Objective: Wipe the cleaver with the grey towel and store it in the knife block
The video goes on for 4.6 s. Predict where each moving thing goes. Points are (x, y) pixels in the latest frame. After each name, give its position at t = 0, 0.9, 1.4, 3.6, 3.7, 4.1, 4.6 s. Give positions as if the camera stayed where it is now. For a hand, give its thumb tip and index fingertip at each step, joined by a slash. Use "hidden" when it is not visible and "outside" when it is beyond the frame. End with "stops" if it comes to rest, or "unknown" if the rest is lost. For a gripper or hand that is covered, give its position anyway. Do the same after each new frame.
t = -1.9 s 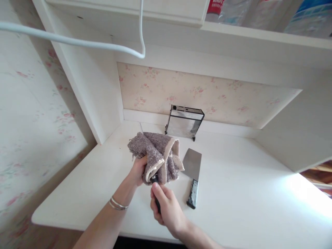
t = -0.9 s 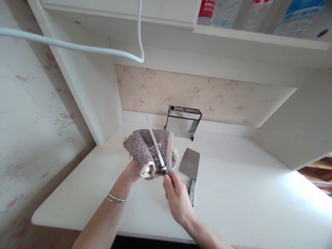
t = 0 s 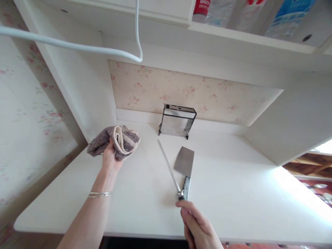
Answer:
grey towel: (115, 141) (126, 144) (131, 147) (162, 169) (163, 173) (231, 169) (234, 182)
honing steel with black handle: (176, 185) (159, 168) stops
left hand: (117, 137)/(120, 132) (125, 139)/(129, 133) (129, 142)/(135, 136) unknown
right hand: (184, 205)/(177, 202) (152, 180)/(153, 182) (161, 184)/(161, 185) (182, 178)/(176, 166) (184, 172)/(182, 162) (249, 163)/(232, 165) (242, 172)/(240, 170)

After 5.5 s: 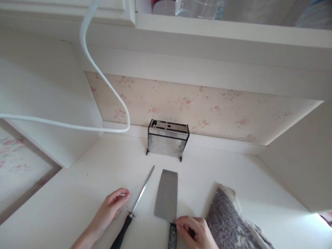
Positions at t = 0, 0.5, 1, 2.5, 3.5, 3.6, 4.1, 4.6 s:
steel cleaver: (169, 204) (169, 204) (169, 204) (197, 108) (187, 108) (186, 108) (183, 109) (187, 110)
left hand: (131, 194)/(131, 198) (130, 201)/(129, 207) (126, 202)/(127, 207) (119, 193)/(123, 194) (121, 196)/(125, 197) stops
right hand: (179, 225)/(177, 230) outside/(163, 241) unknown

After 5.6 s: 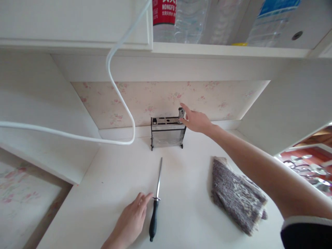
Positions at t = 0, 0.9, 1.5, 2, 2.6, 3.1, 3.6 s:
honing steel with black handle: (157, 196) (160, 159) (151, 95) (161, 95) (169, 112) stops
left hand: (143, 207)/(154, 196) (154, 157)/(154, 152) (143, 79)/(140, 76) (159, 79)/(155, 73) (174, 104)/(168, 99) (174, 111)/(168, 106) (174, 107)/(165, 105)
right hand: (181, 119)/(182, 105) (193, 167)/(191, 160) (193, 167)/(190, 161) (192, 166)/(189, 162) (192, 166)/(189, 166) stops

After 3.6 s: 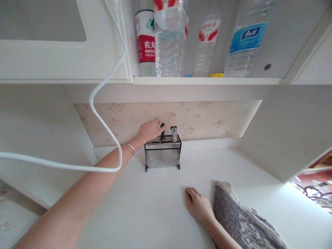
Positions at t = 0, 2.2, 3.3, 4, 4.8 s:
grey towel: (244, 220) (244, 220) (244, 220) (237, 228) (239, 232)
honing steel with black handle: (162, 134) (208, 134) stops
black and steel knife block: (163, 153) hidden (203, 156) stops
right hand: (188, 193)/(185, 193) (189, 193)/(187, 194) outside/(223, 243) (248, 241)/(261, 225) (259, 240)/(265, 226)

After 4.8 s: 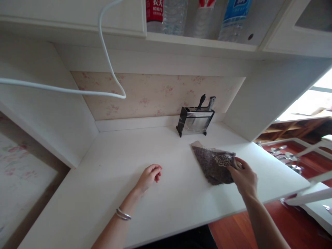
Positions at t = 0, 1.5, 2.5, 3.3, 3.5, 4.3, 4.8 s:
grey towel: (217, 165) (205, 161) (225, 155) stops
right hand: (228, 164)/(233, 158) (193, 167)/(192, 157) (160, 170)/(160, 177) (157, 172)/(158, 179) stops

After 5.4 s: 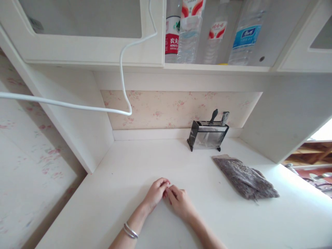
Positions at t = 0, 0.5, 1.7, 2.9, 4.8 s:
black and steel knife block: (207, 136) (207, 136) (207, 136) (207, 136) (188, 131)
left hand: (170, 183)/(170, 185) (170, 183)/(171, 185) (170, 183)/(171, 185) (168, 187)/(171, 187) (177, 135)/(175, 122)
right hand: (168, 189)/(166, 197) (168, 189)/(166, 197) (169, 189)/(166, 196) (168, 192)/(165, 197) (200, 126)/(200, 123)

